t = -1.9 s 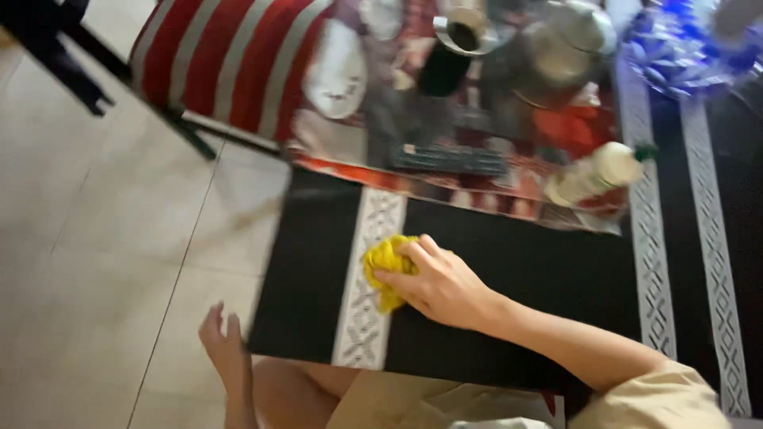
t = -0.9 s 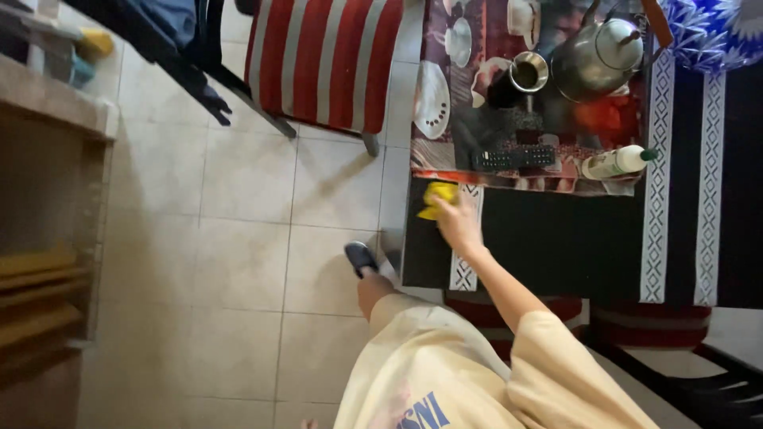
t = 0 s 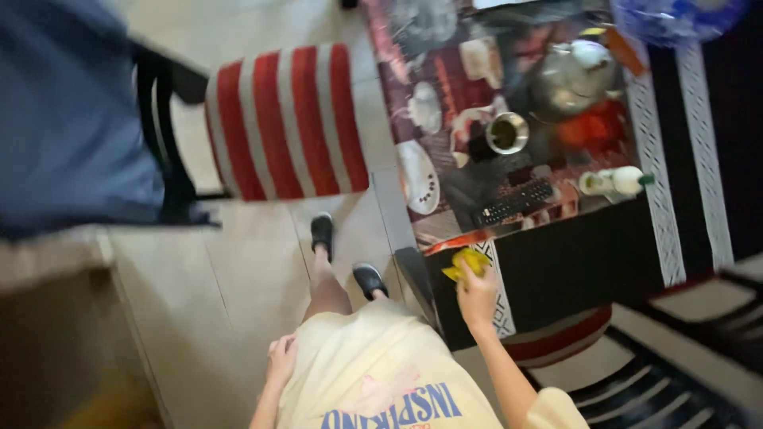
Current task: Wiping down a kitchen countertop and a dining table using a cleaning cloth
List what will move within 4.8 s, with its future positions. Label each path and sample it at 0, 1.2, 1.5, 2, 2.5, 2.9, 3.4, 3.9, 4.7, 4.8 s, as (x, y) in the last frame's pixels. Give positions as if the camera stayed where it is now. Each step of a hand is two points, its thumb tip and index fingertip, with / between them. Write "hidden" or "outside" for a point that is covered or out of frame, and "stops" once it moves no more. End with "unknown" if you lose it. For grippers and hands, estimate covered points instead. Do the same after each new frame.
yellow cleaning cloth: (467, 263) (478, 276) (507, 187) outside outside outside outside outside outside outside
left hand: (295, 343)/(295, 337) (393, 66)/(393, 89) (352, 54)/(367, 67) (339, 85)/(341, 87) (345, 21)/(333, 17) outside outside outside outside outside
right hand: (464, 279)/(461, 260) (465, 285)/(480, 270) (494, 195)/(505, 181) (484, 10)/outside (439, 12)/(441, 0) outside outside outside outside outside

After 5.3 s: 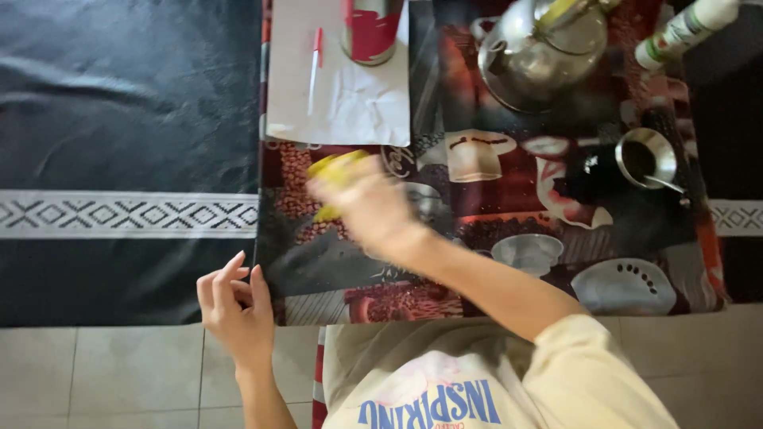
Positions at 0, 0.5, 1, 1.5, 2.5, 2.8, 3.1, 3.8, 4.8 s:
yellow cleaning cloth: (336, 179) (290, 249) (417, 164) (392, 226) (410, 167) (332, 266) (474, 180) (517, 198) (396, 260)
left hand: (251, 268)/(242, 258) (251, 270)/(240, 259) (250, 269)/(251, 260) (256, 264)/(250, 254) (249, 271)/(245, 255) (258, 268)/(259, 255) (258, 272)/(258, 262) (265, 268)/(266, 263) (321, 213)/(297, 174)
right hand: (311, 184)/(310, 189) (301, 267)/(269, 255) (420, 187)/(406, 165) (386, 243)/(372, 232) (399, 203)/(387, 186) (331, 278)/(317, 275) (486, 205)/(466, 177) (522, 219)/(506, 199) (405, 283)/(385, 276)

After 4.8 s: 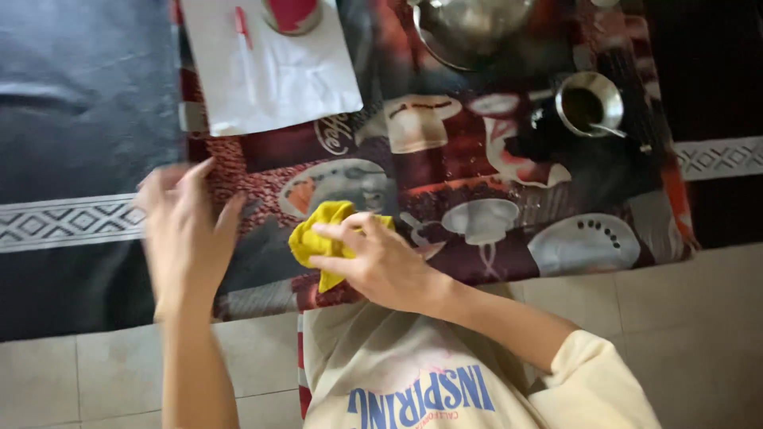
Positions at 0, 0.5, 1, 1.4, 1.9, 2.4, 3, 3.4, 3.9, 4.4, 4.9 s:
yellow cleaning cloth: (324, 240) (403, 155) (365, 131) (288, 176) (359, 69) (411, 46) (468, 92) (479, 83) (487, 85) (496, 57) (482, 31)
steel kettle with wooden handle: (472, 24) (472, 24) (472, 24) (472, 24) (472, 24) (472, 24) (472, 24) (472, 24) outside outside outside
white sheet of paper: (274, 69) (272, 53) (198, 41) (176, 46) stops
red canister with lid: (291, 15) (291, 15) outside outside stops
red and white pen: (247, 45) (247, 45) (170, 39) (163, 42) (155, 46) stops
left hand: (240, 199)/(207, 161) (215, 39)/(190, 35) (123, 21)/(123, 13) outside (261, 104)/(258, 65) (269, 103)/(270, 65) (282, 110)/(281, 79) (297, 107)/(292, 94) outside outside outside
right hand: (335, 263)/(313, 258) (408, 175)/(389, 162) (372, 153)/(346, 140) (302, 202)/(275, 192) (362, 96)/(360, 80) (409, 69)/(406, 49) (463, 117)/(467, 106) (468, 112)/(472, 88) (487, 115)/(485, 89) (487, 80)/(488, 53) (477, 54)/(480, 19)

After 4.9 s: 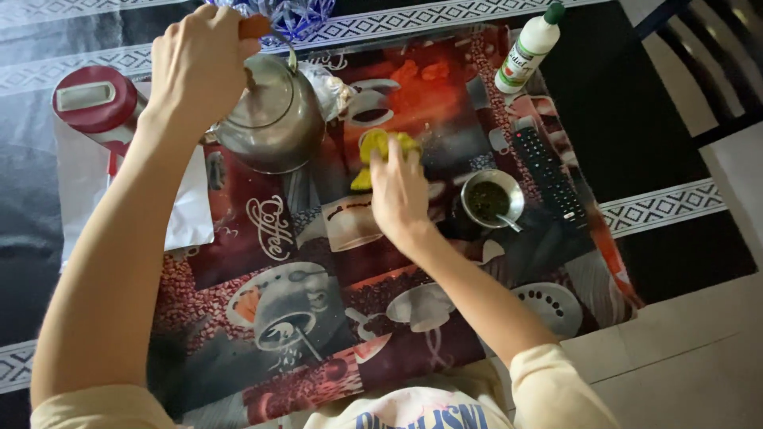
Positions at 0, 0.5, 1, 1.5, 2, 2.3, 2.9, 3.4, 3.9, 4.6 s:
yellow cleaning cloth: (383, 151) (389, 126) (408, 167) (403, 187) (397, 208) (422, 165) (435, 91) (395, 115) (468, 68) (452, 61)
steel kettle with wooden handle: (267, 114) (264, 102) (300, 91) (294, 87) stops
black mate cup with metal straw: (489, 201) (489, 201) (489, 201) (489, 201) (454, 139) (324, 166) (252, 151) stops
left hand: (249, 42)/(233, 38) (207, 34)/(223, 4) (278, 3)/(284, 5) (495, 228)/(545, 124) (473, 178)/(510, 58) (340, 200)/(328, 96) (255, 164)/(197, 91) (276, 176)/(201, 136) (309, 176)/(255, 158) (288, 179)/(243, 165)
right hand: (383, 170)/(378, 143) (384, 146)/(389, 132) (401, 184)/(403, 166) (394, 206)/(394, 208) (412, 213)/(400, 197) (444, 177)/(417, 164) (447, 86)/(422, 69) (400, 134)/(389, 121) (473, 81)/(470, 69) (460, 73)/(455, 62)

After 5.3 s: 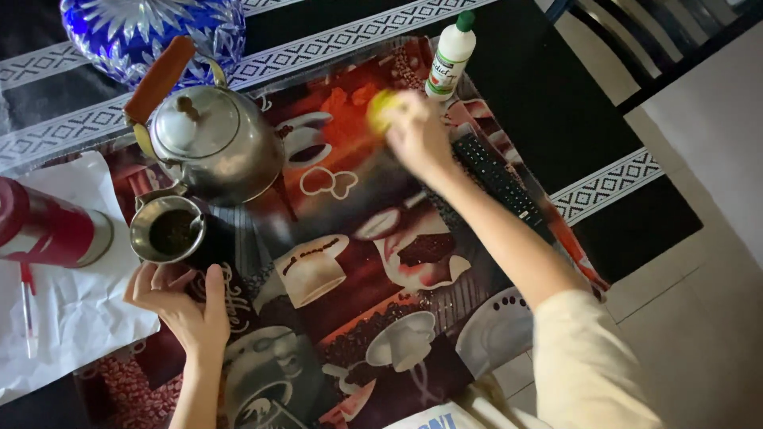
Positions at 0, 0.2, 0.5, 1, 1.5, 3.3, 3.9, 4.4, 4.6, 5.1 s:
yellow cleaning cloth: (384, 112) (388, 118) (361, 223) (412, 149) (454, 138) (442, 259) (435, 281) (505, 269) (476, 295) (468, 306)
left hand: (213, 267)/(160, 268) (210, 268)/(159, 267) (218, 266)/(167, 268) (221, 267)/(171, 268) (221, 271)/(174, 275) (227, 279)/(174, 276) (232, 286)/(182, 290) (224, 284)/(170, 313) (224, 282)/(166, 301) (224, 284)/(165, 307)
right hand: (397, 116)/(382, 120) (395, 131)/(387, 131) (376, 238)/(355, 237) (412, 164)/(410, 162) (460, 151)/(453, 137) (449, 274)/(436, 259) (447, 298)/(434, 283) (499, 285)/(491, 276) (487, 311)/(477, 294) (465, 335)/(455, 317)

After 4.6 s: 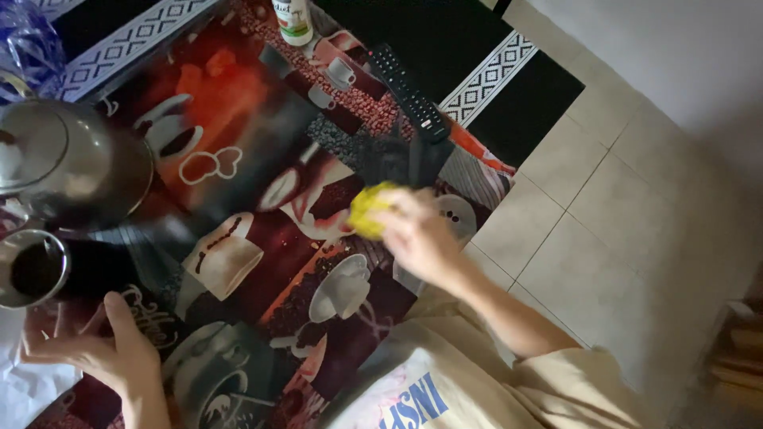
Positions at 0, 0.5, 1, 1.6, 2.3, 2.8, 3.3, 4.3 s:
yellow cleaning cloth: (372, 210) (369, 224) (406, 210) (345, 182) (243, 232) (190, 219) (173, 278) (267, 340)
left hand: (108, 292)/(24, 329) (107, 294)/(24, 335) (106, 295)/(40, 317) (90, 305)/(23, 324) (78, 310)/(9, 325) (47, 325)/outside (48, 320)/outside (18, 345)/outside
right hand: (388, 221)/(372, 209) (377, 252)/(359, 238) (411, 233)/(396, 213) (355, 197)/(340, 186) (269, 237)/(246, 253) (203, 225)/(185, 237) (197, 281)/(183, 296) (297, 350)/(293, 370)

